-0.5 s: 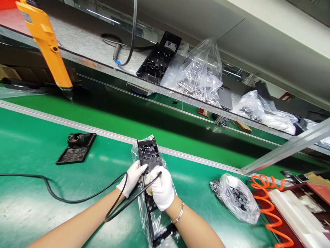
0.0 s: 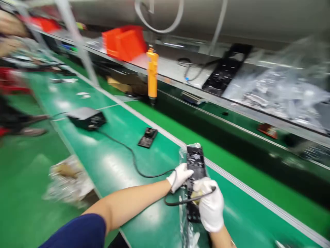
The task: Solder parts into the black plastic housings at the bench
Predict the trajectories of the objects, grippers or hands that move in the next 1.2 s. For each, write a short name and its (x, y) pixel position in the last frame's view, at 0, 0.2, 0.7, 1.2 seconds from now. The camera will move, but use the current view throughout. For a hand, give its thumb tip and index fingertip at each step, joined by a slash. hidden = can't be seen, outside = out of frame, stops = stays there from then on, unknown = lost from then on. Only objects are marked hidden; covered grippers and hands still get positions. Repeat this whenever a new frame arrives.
right hand: (200, 187)/(197, 190) (201, 188)/(202, 186) stops

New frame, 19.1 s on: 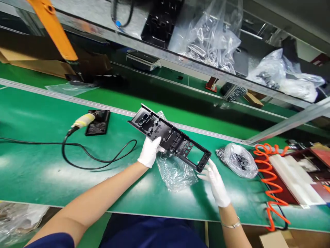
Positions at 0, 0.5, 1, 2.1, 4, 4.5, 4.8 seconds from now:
long black plastic housing: (170, 138) (182, 155) (183, 157) (179, 156) (160, 150) (167, 160) (169, 162)
left hand: (163, 136)/(159, 132) (174, 156)/(175, 153) (174, 158)/(173, 149) (160, 153)/(160, 143) (156, 138)/(155, 141) (158, 138)/(169, 140) (159, 141)/(173, 143)
right hand: (208, 165)/(206, 158) (225, 174)/(223, 166) (226, 174)/(223, 167) (239, 181)/(230, 170) (245, 157)/(242, 160) unknown

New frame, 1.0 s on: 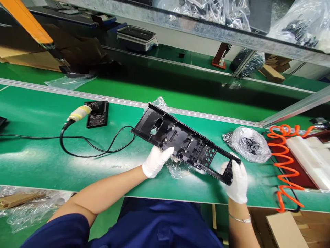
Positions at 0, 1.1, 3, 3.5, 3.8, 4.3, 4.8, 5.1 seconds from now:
long black plastic housing: (185, 144) (179, 144) (160, 139) (168, 148) (169, 151) stops
small black button part: hidden hidden hidden hidden (185, 115) (162, 110) stops
left hand: (173, 146)/(173, 137) (157, 142)/(159, 131) (153, 127)/(154, 130) (155, 126)/(168, 128) (156, 130)/(173, 130) (156, 128)/(173, 130) (157, 129)/(173, 131) (154, 126)/(172, 129)
right hand: (232, 161)/(230, 152) (248, 169)/(238, 156) (257, 141)/(252, 144) unknown

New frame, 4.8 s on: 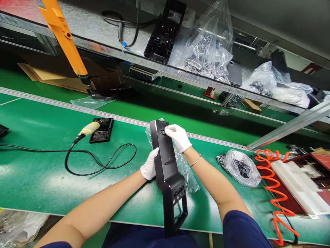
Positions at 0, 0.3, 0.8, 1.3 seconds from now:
left hand: (160, 147)/(173, 150) (157, 144)/(172, 149) (158, 146)/(169, 148) (151, 144)/(170, 146)

